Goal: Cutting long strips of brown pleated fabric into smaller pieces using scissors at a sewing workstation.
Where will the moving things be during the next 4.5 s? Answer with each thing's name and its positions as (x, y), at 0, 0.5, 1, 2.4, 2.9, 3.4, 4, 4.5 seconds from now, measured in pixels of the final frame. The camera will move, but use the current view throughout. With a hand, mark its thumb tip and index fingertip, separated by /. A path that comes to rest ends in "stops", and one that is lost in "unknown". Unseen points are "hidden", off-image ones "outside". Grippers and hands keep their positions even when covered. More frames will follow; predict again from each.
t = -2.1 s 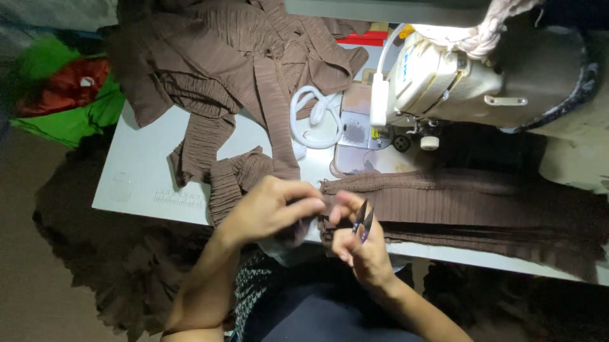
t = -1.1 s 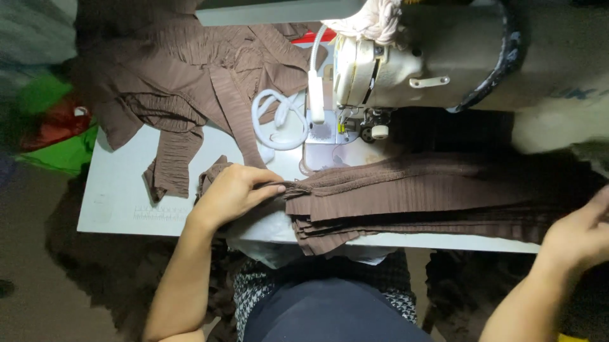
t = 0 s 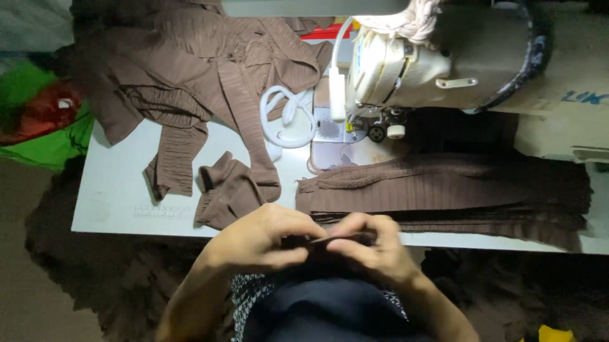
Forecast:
purple-handled thread snips: hidden hidden hidden (520, 240) hidden hidden (307, 230) (322, 218)
brown pleated fabric strip: (319, 243) (434, 257) (434, 184) (430, 184) hidden hidden hidden hidden
brown pleated fabric strip: hidden (246, 186) (238, 149) (407, 227) (442, 197) (437, 183) stops
brown pleated fabric strip: hidden hidden hidden hidden hidden (252, 145) (251, 149) (249, 160)
left hand: (310, 248)/(323, 242) (242, 262)/(267, 269) (278, 192)/(281, 189) (272, 259)/(281, 251) (270, 215)/(273, 204) (287, 192)/(288, 178) (276, 201)/(280, 187) (285, 228)/(288, 223)

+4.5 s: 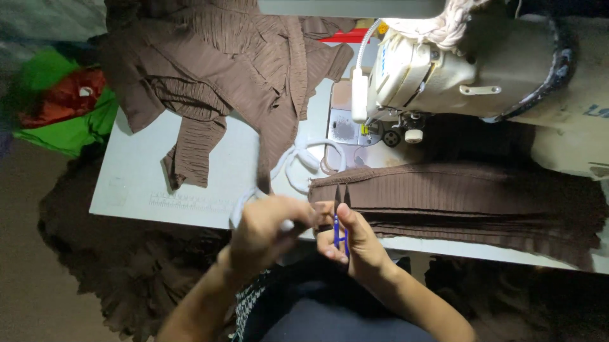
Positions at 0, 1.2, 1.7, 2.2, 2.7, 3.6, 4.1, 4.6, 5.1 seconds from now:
purple-handled thread snips: (342, 219) (602, 266) (522, 242) (309, 228) (305, 222) (512, 242) (599, 250) (477, 238) (319, 223)
brown pleated fabric strip: (274, 157) (444, 235) (438, 193) (438, 193) (438, 193) (438, 193) hidden hidden hidden
brown pleated fabric strip: hidden hidden (200, 160) (190, 165) (185, 168) (411, 253) (450, 199) (440, 195) (440, 195)
left hand: (309, 225)/(312, 221) (286, 219)/(287, 210) (286, 191)/(287, 186) (281, 198)/(284, 190) (277, 201)/(280, 192) (237, 242)/(246, 235) (289, 183)/(265, 185) (284, 168)/(284, 170) (281, 179)/(278, 186)
right hand: (343, 208)/(311, 211) outside (516, 222)/(502, 215) (307, 199)/(288, 218) (300, 197)/(295, 224) (578, 215)/(586, 210) outside/(608, 226) outside/(573, 237) (319, 193)/(300, 213)

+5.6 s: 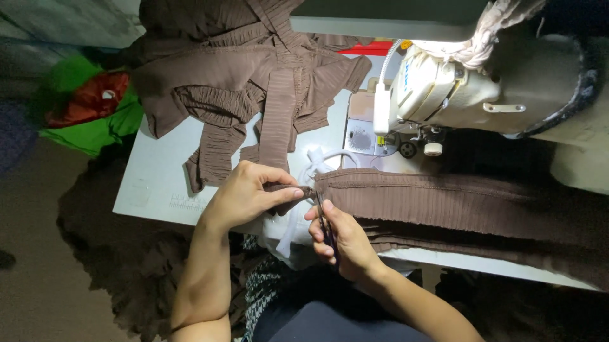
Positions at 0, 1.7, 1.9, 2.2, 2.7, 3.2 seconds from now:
purple-handled thread snips: (325, 231) hidden hidden (368, 267) (337, 236) (342, 233)
brown pleated fabric strip: (277, 123) (454, 208) (463, 208) (458, 206) stops
brown pleated fabric strip: hidden (288, 123) (289, 127) (289, 126) (281, 134) (279, 135)
left hand: (296, 193)/(301, 192) (324, 194)/(316, 191) (322, 194)/(317, 199) (318, 196)/(318, 192) (317, 202)/(321, 197) (317, 207)/(316, 200)
right hand: (327, 199)/(307, 216) outside unknown

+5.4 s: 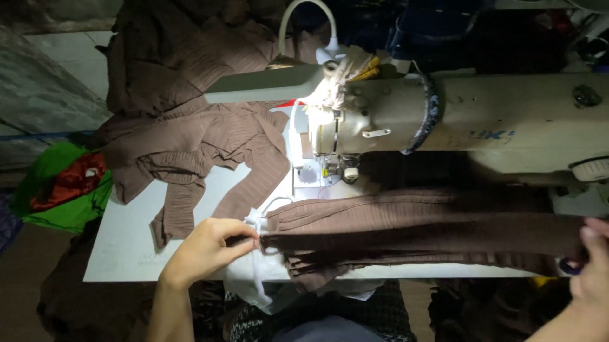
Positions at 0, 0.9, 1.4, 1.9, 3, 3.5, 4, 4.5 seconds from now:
purple-handled thread snips: (570, 265) (514, 258) (476, 253) (286, 260) hidden hidden hidden (284, 272)
brown pleated fabric strip: (419, 239) (407, 252) (384, 221) (384, 221) hidden hidden hidden hidden
brown pleated fabric strip: (255, 181) (251, 188) (250, 183) (233, 182) (377, 216) (388, 253) (385, 220) (363, 220)
left hand: (255, 248)/(259, 243) (223, 263)/(248, 253) (259, 227)/(261, 224) (254, 234)/(257, 235) (260, 238)/(260, 227) (237, 253)/(235, 262) (254, 236)/(260, 228) (255, 233)/(251, 242)

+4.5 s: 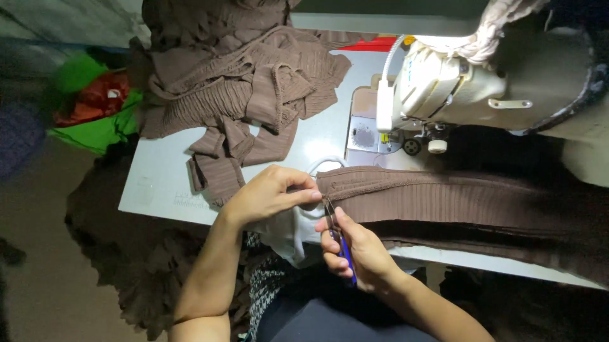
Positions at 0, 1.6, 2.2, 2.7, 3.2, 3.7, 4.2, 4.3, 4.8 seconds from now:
purple-handled thread snips: (340, 240) (467, 266) (328, 239) (330, 231) (328, 231) outside (577, 258) (432, 260) (336, 235)
brown pleated fabric strip: (219, 176) (461, 204) (461, 204) (461, 204) (461, 204) (461, 204) hidden hidden hidden
brown pleated fabric strip: hidden (299, 151) (278, 150) (280, 150) (277, 149) (445, 255) (458, 205) stops
left hand: (320, 196)/(312, 204) (321, 201)/(322, 202) (306, 197)/(307, 198) (311, 201)/(313, 205) (305, 203)/(306, 206) (299, 274)/(307, 266) (305, 198)/(310, 195) (300, 199)/(309, 192) (298, 206)/(299, 195)
right hand: (339, 208)/(319, 229) (508, 258)/(485, 248) (328, 204)/(311, 227) (329, 202)/(312, 228) (328, 201)/(320, 232) outside (575, 232)/(550, 227) (452, 249)/(423, 233) (336, 202)/(322, 221)

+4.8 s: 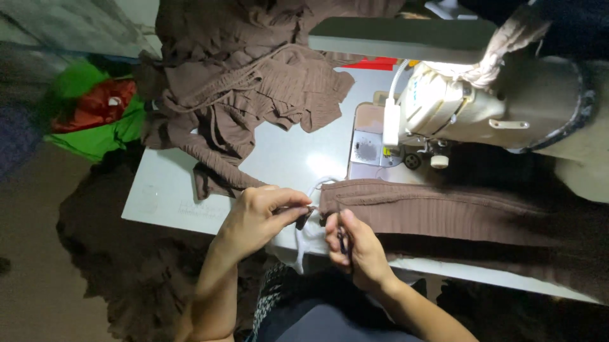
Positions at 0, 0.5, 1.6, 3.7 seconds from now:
purple-handled thread snips: (344, 242) (426, 282) outside hidden
brown pleated fabric strip: (228, 173) (333, 247) (466, 221) hidden
brown pleated fabric strip: hidden hidden (210, 172) (456, 214)
left hand: (308, 213)/(309, 202) (310, 251)/(350, 219) (306, 218)/(303, 201) (297, 204)/(299, 202)
right hand: (343, 210)/(329, 229) (373, 280)/(376, 272) outside outside

